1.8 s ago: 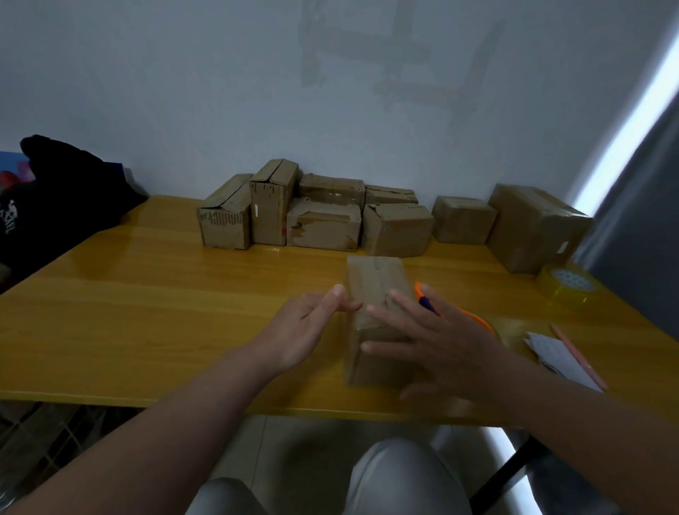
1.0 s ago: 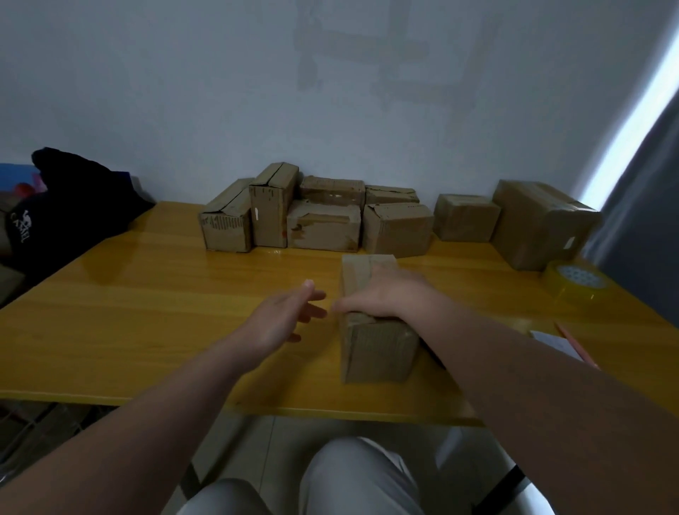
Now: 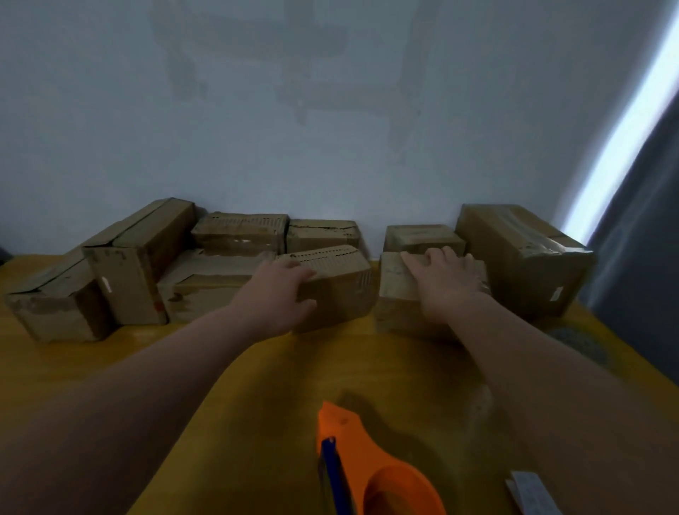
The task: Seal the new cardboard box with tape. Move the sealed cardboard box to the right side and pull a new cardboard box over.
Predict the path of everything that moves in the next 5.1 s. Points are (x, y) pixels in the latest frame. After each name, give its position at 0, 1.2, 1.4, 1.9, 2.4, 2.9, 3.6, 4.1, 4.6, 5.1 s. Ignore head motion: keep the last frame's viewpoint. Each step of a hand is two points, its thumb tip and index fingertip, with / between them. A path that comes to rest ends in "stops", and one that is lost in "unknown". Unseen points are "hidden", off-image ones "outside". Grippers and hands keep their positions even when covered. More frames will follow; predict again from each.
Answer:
taped cardboard box: (424, 297) (441, 275) (433, 278) stops
cardboard box with exposed corrugation: (329, 287) (312, 288) (265, 336) outside outside stops
orange and blue tape dispenser: (373, 473) (373, 473) (373, 473) (354, 490) (284, 425) (164, 487) outside outside (232, 510) outside
left hand: (318, 296)/(316, 261) (301, 296)/(282, 234) (254, 333)/(241, 265) outside/(130, 503) outside outside (8, 494)/(24, 499) outside (51, 503)/outside (50, 506)/(82, 466)
right hand: (419, 304)/(403, 245) (383, 296)/(383, 245) (361, 328)/(369, 284) (347, 506)/(348, 437) (207, 477)/(292, 333) outside/(128, 394) outside/(56, 453) outside/(108, 425) (226, 495)/(115, 467) (229, 496)/(120, 475)

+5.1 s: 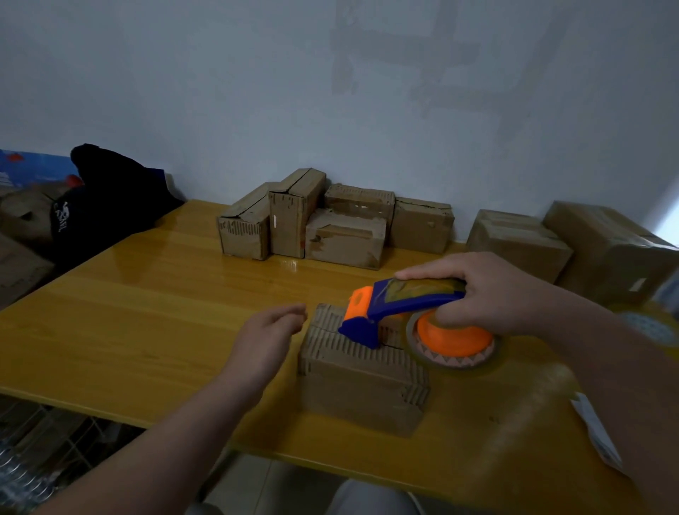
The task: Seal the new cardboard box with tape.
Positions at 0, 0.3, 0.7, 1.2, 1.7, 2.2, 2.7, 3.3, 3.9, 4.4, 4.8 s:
cardboard box with exposed corrugation: (363, 374) (364, 374) (365, 371) (354, 363) (368, 367) (373, 362) (367, 360) (364, 351) stops
orange and blue tape dispenser: (426, 321) (426, 320) (420, 316) (438, 333) (447, 351) (497, 381) (480, 393) (496, 395) (458, 391) (463, 391) (473, 403)
left hand: (303, 315)/(310, 304) (346, 344)/(332, 309) (366, 357)/(357, 286) (347, 346)/(345, 284) (388, 377)/(373, 303) (389, 376)/(385, 304) (425, 390)/(416, 315) (393, 370)/(413, 303) (404, 341)/(415, 305) (407, 346)/(417, 307) (402, 352)/(420, 313)
right hand: (424, 311)/(389, 277) (426, 310)/(390, 274) (417, 309)/(395, 270) (453, 338)/(430, 292) (466, 370)/(448, 316) (524, 406)/(507, 338) (506, 408)/(485, 358) (535, 419)/(522, 362) (483, 403)/(461, 356) (485, 386)/(465, 362) (494, 394)/(476, 378)

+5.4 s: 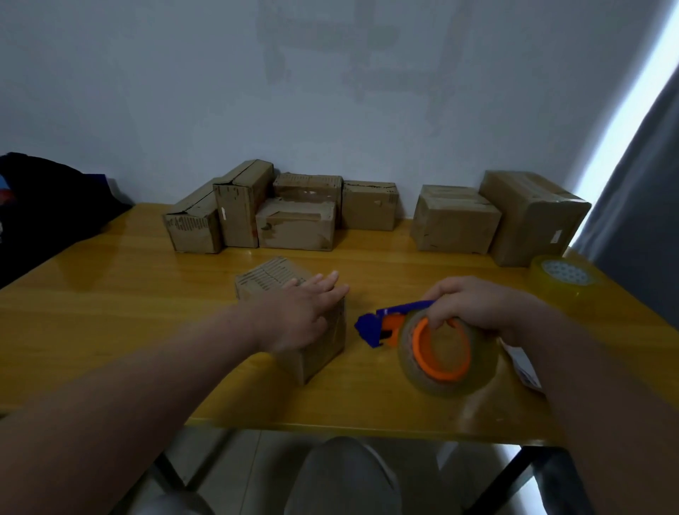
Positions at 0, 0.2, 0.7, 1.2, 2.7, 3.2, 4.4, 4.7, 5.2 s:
orange and blue tape dispenser: (430, 342) (413, 315) (410, 318) (393, 312) (388, 321) (384, 340) (384, 345) (380, 359) (373, 368)
left hand: (328, 316)/(351, 277) (338, 311)/(342, 269) (332, 337)/(343, 274) (311, 340)/(306, 267) (236, 298)/(234, 312) (250, 316)/(256, 338) (297, 332)/(314, 278) stops
right hand: (424, 328)/(416, 309) (411, 314)/(425, 276) (418, 326)/(432, 292) (396, 329)/(408, 288) (417, 343)/(392, 284) (413, 363)/(388, 305) (411, 376)/(392, 308) (390, 370)/(364, 312) (376, 363)/(362, 344)

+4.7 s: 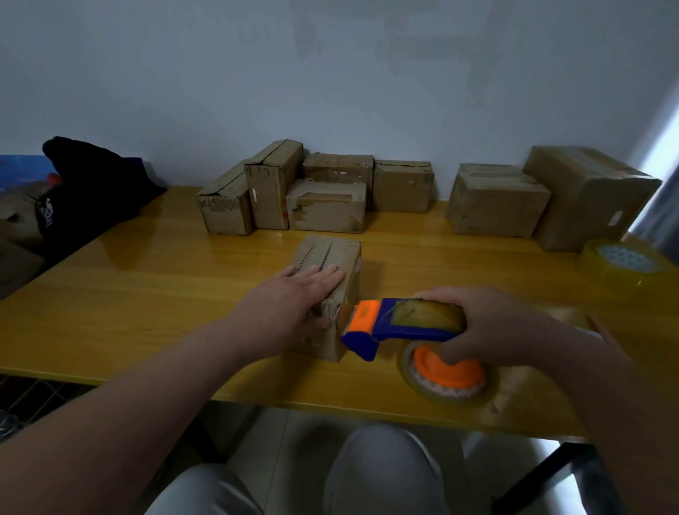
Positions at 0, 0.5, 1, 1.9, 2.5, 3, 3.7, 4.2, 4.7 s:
cardboard box with exposed corrugation: (325, 297) (324, 297) (320, 297) (320, 340) (319, 339) (320, 332) (318, 316) (320, 312) (325, 306)
orange and blue tape dispenser: (426, 344) (417, 354) (423, 287) (413, 302) stops
left hand: (332, 315)/(350, 260) (331, 315)/(350, 258) (312, 311)/(327, 276) (340, 278)/(348, 268) (337, 287)/(351, 276) (334, 290)/(316, 240) (298, 302)/(301, 279) (285, 295)/(308, 291) (279, 276)/(313, 258)
right hand: (431, 356)/(402, 295) (415, 348)/(399, 328) (427, 287)/(437, 244) (358, 266)/(350, 269) (353, 253)/(370, 285) (350, 247)/(341, 254) (326, 283)/(313, 268) (327, 380)/(316, 270) (332, 394)/(303, 312)

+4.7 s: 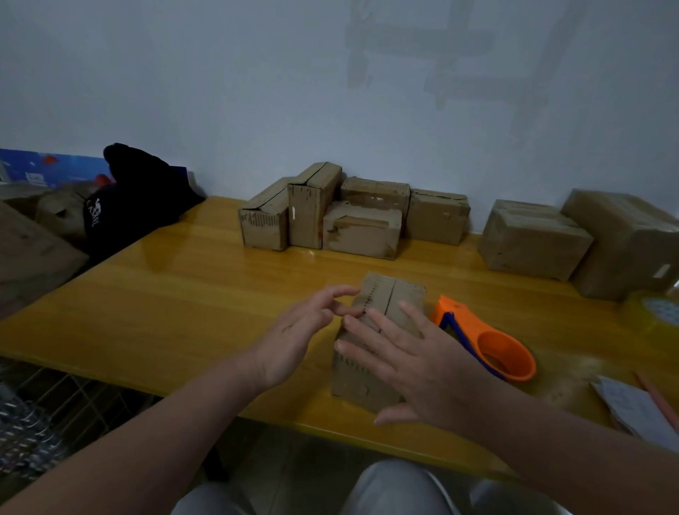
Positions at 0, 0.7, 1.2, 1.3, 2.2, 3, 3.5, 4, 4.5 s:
cardboard box with exposed corrugation: (378, 338) (379, 342) (382, 348) (384, 348) (354, 344) (380, 327) (380, 333) stops
orange and blue tape dispenser: (486, 343) (486, 343) (486, 343) (486, 343) (483, 337) (483, 285) (492, 323) (531, 361) (506, 359)
left hand: (336, 303)/(365, 286) (340, 306)/(367, 288) (356, 301)/(373, 283) (381, 302)/(380, 277) (330, 336)/(388, 282) (363, 331)/(404, 297) (377, 271)/(382, 280) (327, 293)/(322, 305) (325, 307)/(318, 327)
right hand: (371, 428)/(346, 338) (374, 414)/(351, 334) (397, 429)/(361, 364) (413, 395)/(397, 329) (465, 316)/(479, 297) (473, 291)/(478, 264) (476, 341)/(464, 272) (510, 368)/(465, 292) (490, 379)/(455, 306)

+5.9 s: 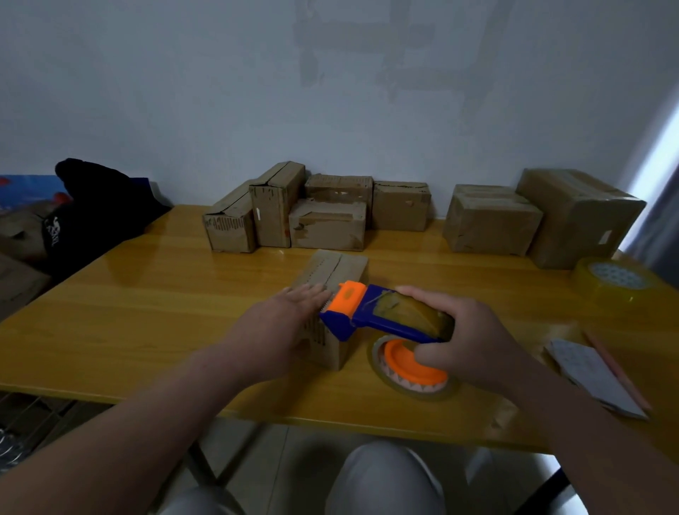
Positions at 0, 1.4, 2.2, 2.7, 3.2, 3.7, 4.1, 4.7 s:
cardboard box with exposed corrugation: (331, 308) (336, 310) (304, 301) (339, 334) (329, 333) stops
orange and blue tape dispenser: (395, 333) (418, 361) (423, 327) (450, 322) stops
left hand: (311, 336)/(340, 276) (315, 319)/(340, 276) (305, 234)/(320, 235) (345, 245)/(351, 238) (335, 289)/(341, 281) (328, 287)/(337, 275) (330, 286)/(280, 244) (331, 291)/(338, 256)
right hand: (410, 358)/(390, 284) (419, 349)/(394, 323) (424, 336)/(416, 295) (350, 278)/(357, 262) (354, 278)/(362, 250) (344, 280)/(337, 261) (338, 257)/(336, 249) (350, 253)/(354, 256)

